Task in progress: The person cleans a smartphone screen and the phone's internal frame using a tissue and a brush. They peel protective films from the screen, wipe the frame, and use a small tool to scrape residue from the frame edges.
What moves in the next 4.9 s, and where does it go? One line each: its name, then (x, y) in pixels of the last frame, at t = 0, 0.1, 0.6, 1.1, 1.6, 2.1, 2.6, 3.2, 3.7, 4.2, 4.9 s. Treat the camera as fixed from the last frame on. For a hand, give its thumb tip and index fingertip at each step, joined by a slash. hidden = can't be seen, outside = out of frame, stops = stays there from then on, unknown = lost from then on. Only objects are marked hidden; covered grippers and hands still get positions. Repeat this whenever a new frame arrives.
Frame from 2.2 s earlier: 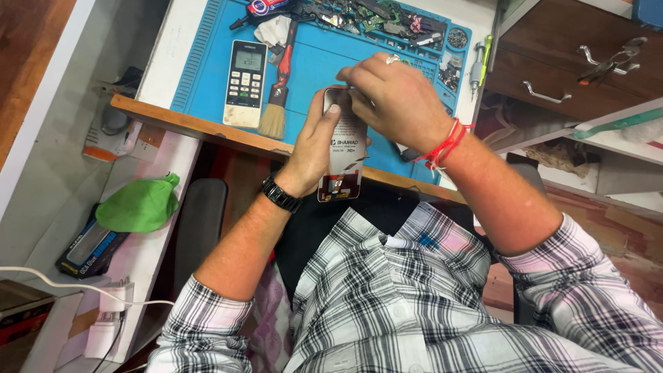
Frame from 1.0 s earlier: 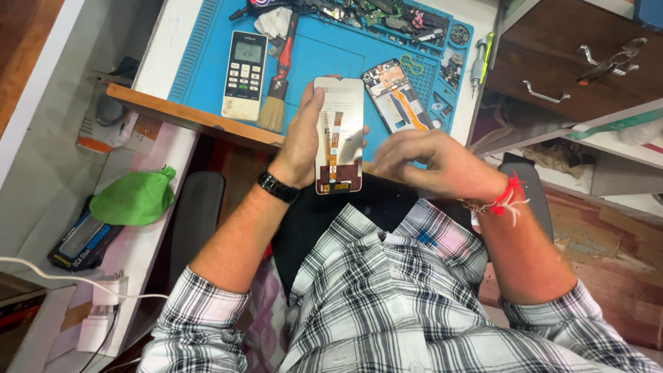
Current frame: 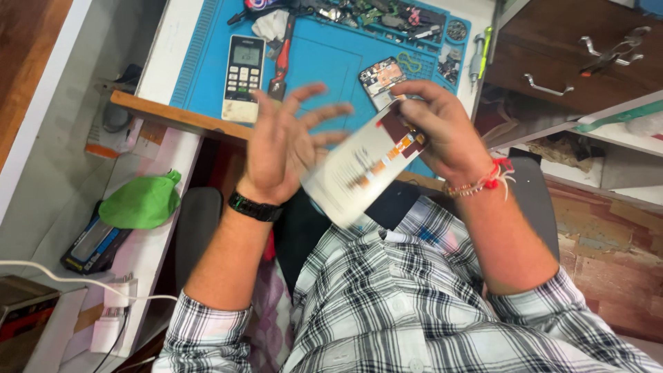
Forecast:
phone display panel with orange flex cable: (365, 164) (376, 173) (370, 169) (367, 185) (366, 192) (371, 210) (372, 209) (374, 208) (369, 205) (384, 213) (385, 220)
left hand: (266, 99)/(326, 92) (318, 113)/(354, 115) (353, 149)/(346, 104) (346, 126)/(343, 126) (354, 133)/(351, 132) (370, 155)/(357, 95) (367, 151)/(368, 119) (360, 148)/(361, 117) (371, 151)/(366, 132) (388, 174)/(389, 150) (387, 156)/(394, 155)
right hand: (404, 108)/(396, 96) (394, 111)/(389, 98) (391, 154)/(380, 97) (373, 148)/(368, 119) (372, 143)/(383, 101) (379, 135)/(384, 102) (377, 137)/(377, 122) (369, 157)/(372, 147) (408, 179)/(405, 148) (394, 168)/(402, 151) (403, 180)/(406, 170)

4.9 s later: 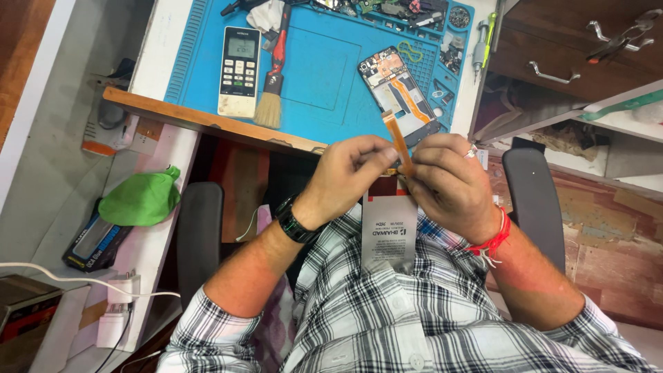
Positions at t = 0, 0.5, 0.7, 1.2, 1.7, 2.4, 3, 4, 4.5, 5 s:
phone display panel with orange flex cable: (388, 219) (388, 220) (388, 221) (389, 220) (387, 219) (401, 156) (399, 130) (388, 144) (388, 139) (367, 148)
left hand: (391, 154)/(398, 153) (389, 169)/(390, 172) (390, 171)/(390, 173) (391, 174)/(397, 170) (391, 175)/(395, 173) (349, 139)/(341, 124) (377, 157)/(377, 169) (376, 154)/(370, 141) (380, 158)/(346, 107) (340, 133)/(390, 137)
right hand: (408, 178)/(410, 168) (404, 184)/(408, 176) (406, 188)/(404, 179) (411, 208)/(399, 182) (402, 241)/(398, 196) (436, 172)/(443, 122) (409, 157)/(406, 134) (402, 168)/(398, 144) (398, 164)/(400, 131) (417, 104)/(417, 76)

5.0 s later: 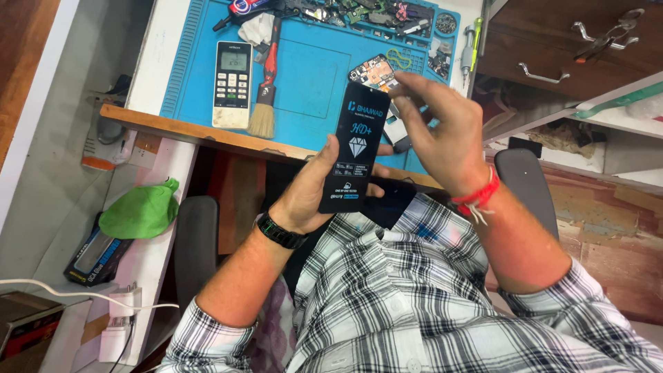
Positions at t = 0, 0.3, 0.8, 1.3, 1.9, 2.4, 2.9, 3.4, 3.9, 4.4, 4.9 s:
phone display panel with orange flex cable: (355, 147) (358, 151) (360, 157) (363, 158) (325, 113) (339, 99) (348, 99) (351, 92) (377, 103) (378, 154) (371, 154)
clear printed protective film: (355, 147) (358, 151) (360, 157) (363, 158) hidden hidden hidden hidden hidden (378, 154) (371, 154)
left hand: (327, 134)/(378, 135) (333, 138)/(377, 133) (344, 148)/(376, 129) (345, 148)/(376, 130) (339, 150)/(313, 84) (353, 125)/(358, 58) (361, 130)/(357, 57) (364, 130)/(365, 55) (387, 125)/(356, 65) (359, 132)/(401, 136) (349, 129)/(395, 140)
right hand: (402, 102)/(400, 74) (390, 100)/(385, 86) (388, 107)/(385, 92) (391, 106)/(386, 95) (371, 132)/(402, 63) (369, 132)/(387, 60) (368, 136)/(385, 57) (370, 137)/(388, 56) (390, 125)/(391, 58) (406, 98)/(406, 85) (395, 103)/(395, 91)

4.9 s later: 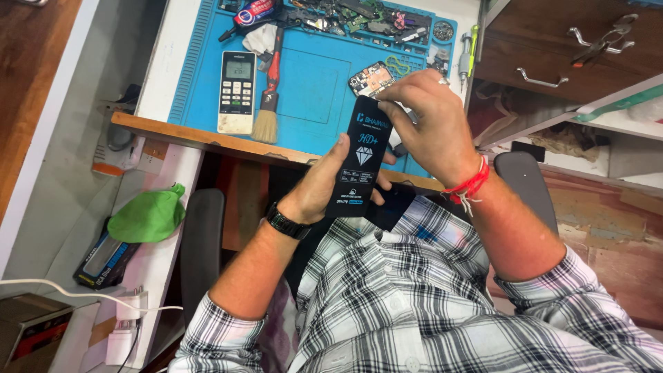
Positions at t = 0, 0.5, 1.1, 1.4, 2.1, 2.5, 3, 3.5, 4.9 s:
phone display panel with orange flex cable: (362, 156) (327, 136) (276, 121) (288, 131) (305, 134) (318, 136) (318, 136) (321, 120) (304, 134)
clear printed protective film: (362, 156) (332, 152) (387, 183) (346, 104) (303, 143) (313, 145) (315, 147) hidden hidden
left hand: (339, 133)/(385, 143) (291, 109)/(358, 123) (233, 105)/(291, 92) (243, 113)/(293, 87) (268, 117)/(320, 114) (284, 125)/(329, 121) (280, 127)/(331, 118) (291, 128)/(337, 120) (268, 113)/(323, 107)
right hand: (383, 106)/(382, 95) (369, 145)/(365, 140) (447, 160)/(447, 155) (422, 74)/(421, 72) (333, 155)/(330, 147) (323, 124)/(319, 115) (322, 120)/(321, 108) (316, 139)/(306, 121) (464, 107)/(479, 80)

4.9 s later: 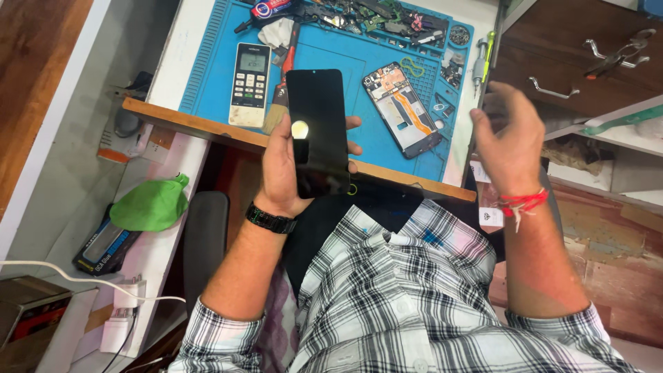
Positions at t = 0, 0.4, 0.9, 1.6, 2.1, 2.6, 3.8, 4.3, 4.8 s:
phone display panel with orange flex cable: (318, 133) (321, 115) (263, 81) (260, 93) stops
phone internal frame: (403, 110) (403, 110) (397, 104) (401, 123) (385, 138) (382, 142) (388, 168) (384, 162) (374, 161)
left hand: (283, 110)/(339, 107) (300, 114)/(312, 85) (284, 91)/(246, 48) (343, 122)/(338, 95) (348, 131)/(344, 100) (330, 120)/(344, 102) (332, 125)/(339, 128) (334, 118)/(344, 127) (332, 119)/(347, 125)
right hand: (477, 114)/(493, 88) (413, 135)/(430, 95) (383, 135)/(398, 96) (443, 102)/(388, 94) (433, 118)/(371, 121) (424, 125)/(362, 124) (394, 150)/(349, 156) stops

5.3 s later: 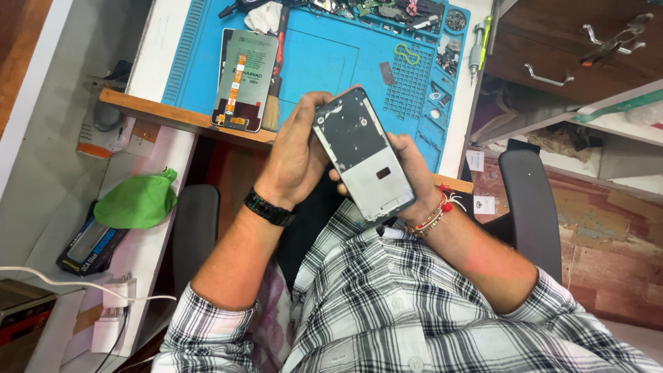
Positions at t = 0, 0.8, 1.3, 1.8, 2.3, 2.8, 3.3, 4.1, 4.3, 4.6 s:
phone internal frame: (364, 154) (309, 138) (330, 140) (337, 134) (332, 136) (332, 137) (331, 137) (331, 128) (328, 115) (341, 106)
white tissue: hidden hidden outside outside (338, 88) (341, 94) (343, 95) outside stops
left hand: (305, 98)/(336, 101) (249, 87)/(313, 77) (289, 75)/(348, 86) (299, 71)/(359, 83) (297, 75)/(335, 81) (304, 80)/(333, 87) (304, 83)/(332, 88) (286, 64)/(330, 65) (271, 54)/(344, 54) (277, 43)/(356, 39)
right hand: (388, 132)/(340, 138) outside outside outside (339, 90)/(337, 76) (353, 93)/(342, 77) (355, 94)/(343, 79) (409, 10)/outside (384, 124)/(361, 115) (396, 155)/(374, 130)

